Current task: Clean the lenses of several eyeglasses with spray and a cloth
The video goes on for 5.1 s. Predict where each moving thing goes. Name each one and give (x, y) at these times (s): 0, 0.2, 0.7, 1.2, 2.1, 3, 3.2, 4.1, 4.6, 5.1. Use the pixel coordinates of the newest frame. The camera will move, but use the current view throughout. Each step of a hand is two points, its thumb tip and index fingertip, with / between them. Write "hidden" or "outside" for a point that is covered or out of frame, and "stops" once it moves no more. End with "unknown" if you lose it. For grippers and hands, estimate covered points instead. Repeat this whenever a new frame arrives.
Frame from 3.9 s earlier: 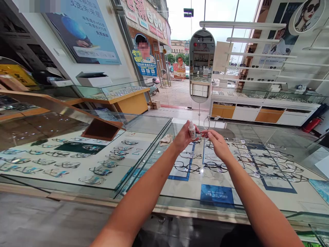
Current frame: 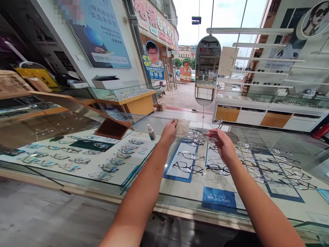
beige cleaning cloth: (182, 128) (199, 136) (205, 136) (205, 133) (206, 140) (207, 145) (207, 145) (210, 144) stops
left hand: (179, 118)/(180, 120) (197, 127)/(195, 127) (206, 134)/(205, 133) (205, 133)/(205, 129) (205, 132)/(200, 134) (212, 140)/(213, 144) (211, 143)/(213, 144) (219, 141)/(215, 140) (215, 139)/(215, 145) (220, 145)/(216, 143)

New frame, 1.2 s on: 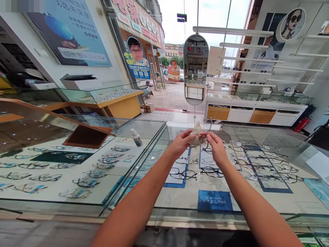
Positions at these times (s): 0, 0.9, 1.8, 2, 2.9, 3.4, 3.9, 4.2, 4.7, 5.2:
thin round-framed eyeglasses: (207, 134) (209, 135) (206, 135) (206, 135) (204, 138) (205, 138) (205, 139) (205, 139) (207, 141) (206, 141)
beige cleaning cloth: (197, 135) (198, 142) (200, 147) (200, 148) (202, 147) stops
left hand: (197, 135)/(197, 131) (197, 133)/(191, 136) (204, 142)/(206, 146) (204, 145)/(206, 146) (211, 142)/(207, 141) (208, 140)/(207, 146) (213, 146)/(209, 144) (208, 140)/(207, 143) (211, 145)/(209, 146) (212, 146)/(208, 143)

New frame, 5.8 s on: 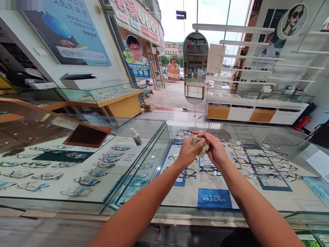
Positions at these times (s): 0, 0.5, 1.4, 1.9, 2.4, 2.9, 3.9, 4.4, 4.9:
thin round-framed eyeglasses: (203, 139) (203, 138) (202, 136) (208, 129) (197, 133) stops
beige cleaning cloth: (200, 145) (201, 145) (199, 144) (199, 139) (194, 137) stops
left hand: (207, 138)/(206, 138) (202, 135)/(203, 142) (204, 137)/(203, 140) (196, 130)/(201, 136) (190, 126)/(198, 134) (195, 132)/(195, 133) (192, 127)/(196, 136) (198, 133)/(196, 133) (199, 134)/(196, 133)
right hand: (203, 133)/(196, 136) (203, 134)/(198, 136) (203, 133)/(195, 135) (210, 130)/(206, 134) (204, 136)/(200, 142) (201, 138)/(199, 145) (197, 141)/(195, 147) (198, 141)/(196, 146) (200, 138)/(196, 143)

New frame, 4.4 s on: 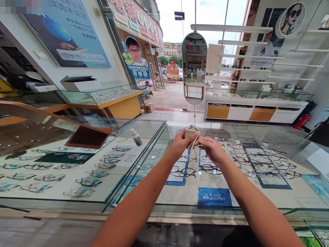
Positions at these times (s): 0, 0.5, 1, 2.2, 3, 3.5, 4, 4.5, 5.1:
thin round-framed eyeglasses: (195, 134) (195, 133) (196, 134) (196, 134) (197, 130) (208, 136) (198, 132) stops
beige cleaning cloth: (192, 137) (191, 136) (193, 138) (193, 137) (188, 134) (163, 125) (163, 132) (163, 142) (163, 142)
left hand: (197, 132)/(196, 133) (198, 133)/(195, 133) (195, 130)/(196, 133) (200, 135)/(196, 133) (187, 124)/(188, 132) (164, 128)/(163, 125) (187, 131)/(182, 120) (199, 136)/(195, 123) (199, 136)/(194, 125)
right hand: (197, 141)/(195, 146) (199, 138)/(196, 143) (199, 140)/(200, 145) (198, 145)/(200, 146) (201, 139)/(203, 143) (206, 136)/(208, 139) (204, 139)/(206, 142) (202, 143)/(204, 145) (200, 138)/(203, 142)

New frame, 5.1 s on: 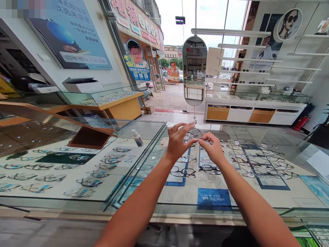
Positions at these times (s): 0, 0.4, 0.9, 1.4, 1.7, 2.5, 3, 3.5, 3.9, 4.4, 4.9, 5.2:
thin round-framed eyeglasses: (197, 134) (199, 133) (195, 127) (213, 93) (218, 95) (215, 105) (212, 106) (216, 106) (217, 105) (216, 105) (215, 104) (212, 102)
left hand: (199, 137)/(194, 127) (196, 135)/(188, 126) (193, 130)/(178, 122) (209, 99)/(185, 83) (209, 109)/(189, 93) (205, 113)/(193, 100) (208, 114)/(193, 101) (211, 113)/(196, 102) (213, 114)/(200, 102) (213, 112)/(198, 98) (209, 111)/(196, 99) (205, 111)/(194, 98)
right hand: (199, 139)/(202, 143) (214, 131)/(216, 136) (206, 135)/(213, 122) (219, 104)/(226, 86) (227, 106)/(238, 86) (228, 116)/(233, 100) (226, 115)/(229, 98) (228, 115)/(230, 98) (228, 114)/(229, 101) (227, 114)/(228, 101) (226, 113)/(229, 100) (225, 111)/(226, 96)

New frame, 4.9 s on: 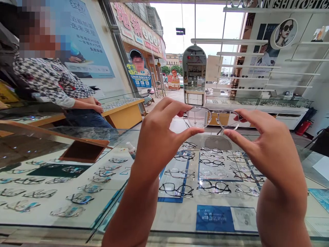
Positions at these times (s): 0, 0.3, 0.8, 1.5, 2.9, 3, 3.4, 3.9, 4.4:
left hand: (206, 126)/(192, 112) (203, 126)/(190, 112) (203, 127)/(191, 114) (204, 129)/(193, 115) (214, 128)/(199, 115) (213, 128)/(198, 115) (210, 127)/(196, 114) (212, 127)/(197, 113) (213, 128)/(197, 113)
right hand: (226, 128)/(229, 113) (224, 126)/(225, 109) (224, 127)/(222, 108) (224, 126)/(227, 108) stops

